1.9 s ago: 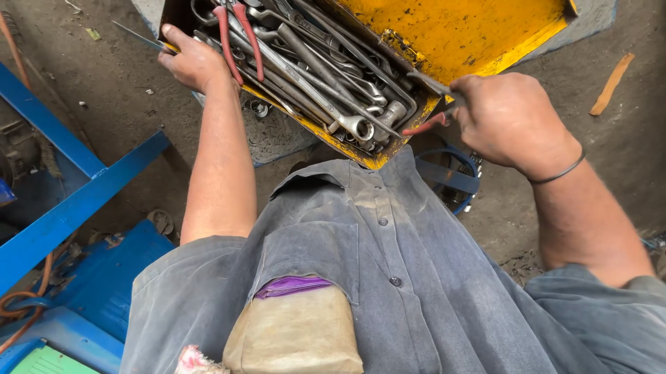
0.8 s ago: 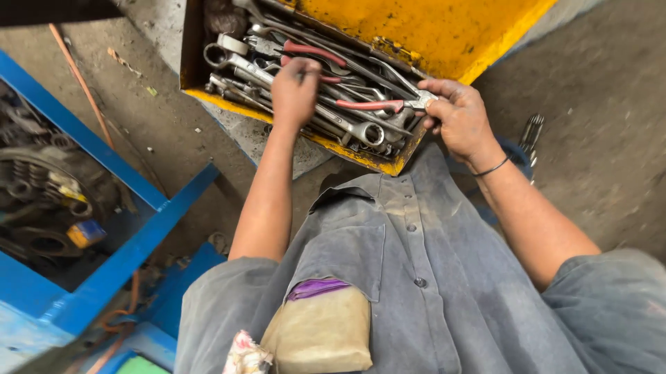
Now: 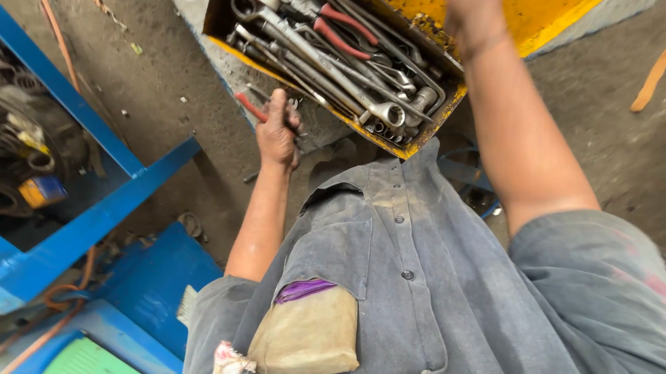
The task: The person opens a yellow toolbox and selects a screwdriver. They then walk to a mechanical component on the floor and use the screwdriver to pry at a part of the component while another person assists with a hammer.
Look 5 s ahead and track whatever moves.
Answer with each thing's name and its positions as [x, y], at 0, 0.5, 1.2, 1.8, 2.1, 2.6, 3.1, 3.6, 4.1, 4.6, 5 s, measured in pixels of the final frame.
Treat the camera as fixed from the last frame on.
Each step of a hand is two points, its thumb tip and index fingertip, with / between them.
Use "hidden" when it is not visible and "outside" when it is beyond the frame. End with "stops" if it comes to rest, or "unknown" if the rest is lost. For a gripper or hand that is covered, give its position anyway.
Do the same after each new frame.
pliers with one red and one bare handle: [265, 109] [251, 168] [268, 141] [366, 115] [357, 92] stops
flat metal file: [268, 104] [227, 153] [255, 123] [310, 113] [341, 107] [324, 121] [311, 131] [315, 144] [309, 144] [303, 144] [317, 127]
left hand: [278, 94]/[286, 104] [231, 150]/[251, 149] [267, 124]/[281, 124] [366, 130]/[367, 72] [341, 128]/[330, 98] [284, 104]/[289, 101] [309, 106]/[315, 99] [314, 103]/[317, 94] [316, 103]/[317, 95] [295, 101]/[312, 106] [304, 112]/[324, 104]

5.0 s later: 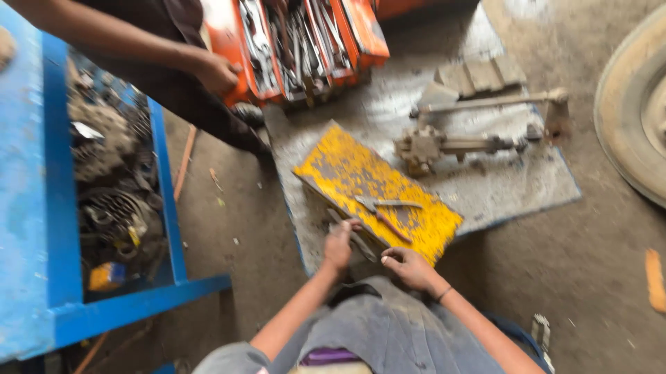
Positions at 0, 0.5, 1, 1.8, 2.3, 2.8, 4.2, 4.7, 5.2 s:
flat metal file: [352, 235] [353, 239] [380, 236] outside hidden hidden [397, 275] [400, 257] [407, 251]
left hand: [345, 220]/[359, 221] [298, 206]/[310, 205] [321, 306]/[315, 305] [431, 327]/[430, 322] [426, 353]/[427, 345] [389, 304]/[394, 300] [335, 199]/[336, 191] [328, 204]/[327, 195] unknown
right hand: [383, 261]/[385, 258] [362, 263]/[365, 256] [379, 259]/[378, 266] outside [422, 362]/[407, 355] [401, 319]/[380, 326] [386, 287]/[381, 290] [394, 272]/[390, 274] [395, 255]/[401, 260]

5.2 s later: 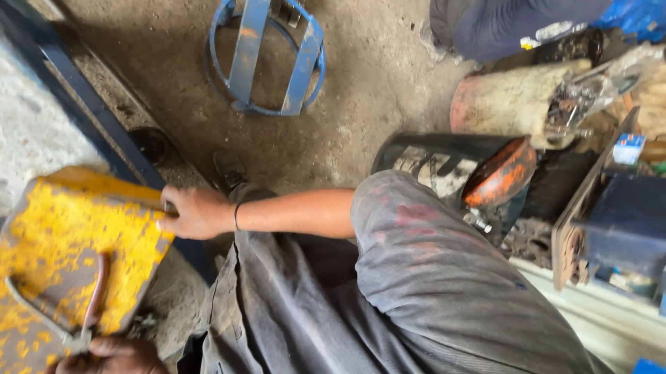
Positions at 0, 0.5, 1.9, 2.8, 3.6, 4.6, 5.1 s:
yellow metal toolbox: [73, 265] [43, 318] [67, 335] hidden [118, 284] [73, 313] [94, 301]
pliers with one red and one bare handle: [74, 316] [69, 316] [177, 287] [188, 298] stops
flat metal file: [151, 203] [149, 187] [191, 302] hidden hidden [125, 239] [105, 252]
large double ring wrench: hidden hidden hidden [61, 354] [61, 354] [61, 354] [35, 365]
right hand: [164, 224]/[170, 205] [153, 209]/[164, 188] [192, 300]/[176, 291] unknown

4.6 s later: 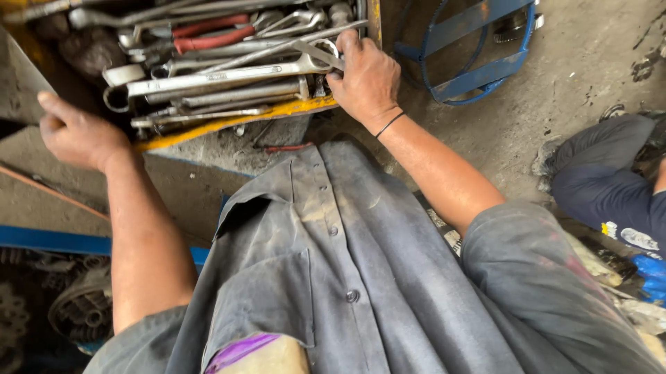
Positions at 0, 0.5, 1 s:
yellow metal toolbox: [213, 62] [204, 67] [207, 83]
flat metal file: [325, 57] [320, 52] [315, 45]
long steel socket bar: [239, 96] [239, 96] [225, 78]
large double ring wrench: [224, 78] [212, 69] [198, 59]

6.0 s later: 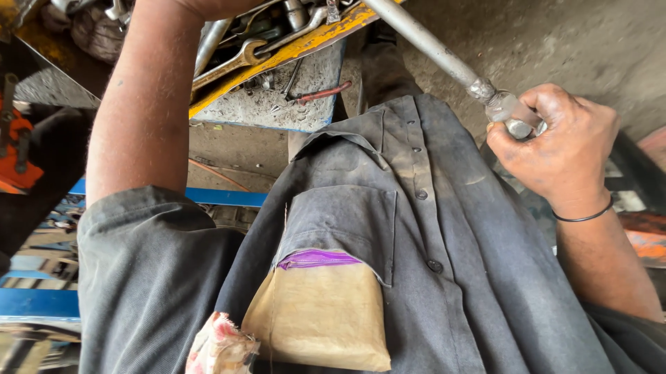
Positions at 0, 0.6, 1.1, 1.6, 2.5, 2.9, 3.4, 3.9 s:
flat metal file: [520, 112] [507, 43] [492, 132] [371, 109] [190, 116] [64, 106] [80, 145] [87, 115]
ball-peen hammer: hidden hidden hidden [255, 138] [68, 27] [81, 73] stops
long steel socket bar: [437, 50] outside [424, 68] [198, 8] stops
right hand: [507, 112]/[528, 114] [528, 55]/[540, 54] [464, 156]/[463, 144] [331, 110]/[349, 99] [209, 135]/[189, 106] [99, 135]/[69, 101] [178, 56]/[134, 20] [180, 88]/[128, 73]

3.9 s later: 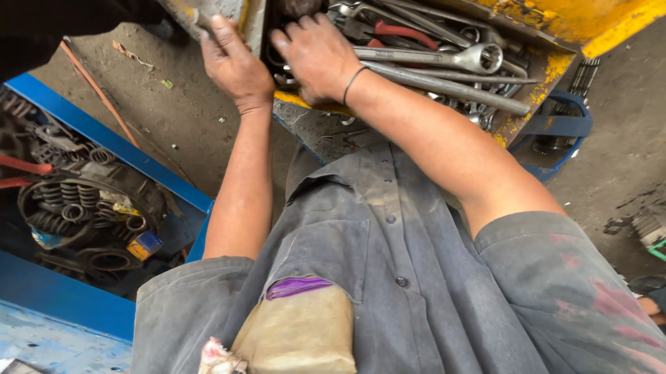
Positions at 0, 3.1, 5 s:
right hand: [306, 82]/[280, 37] [343, 93]/[321, 51] [383, 46]/[381, 45]

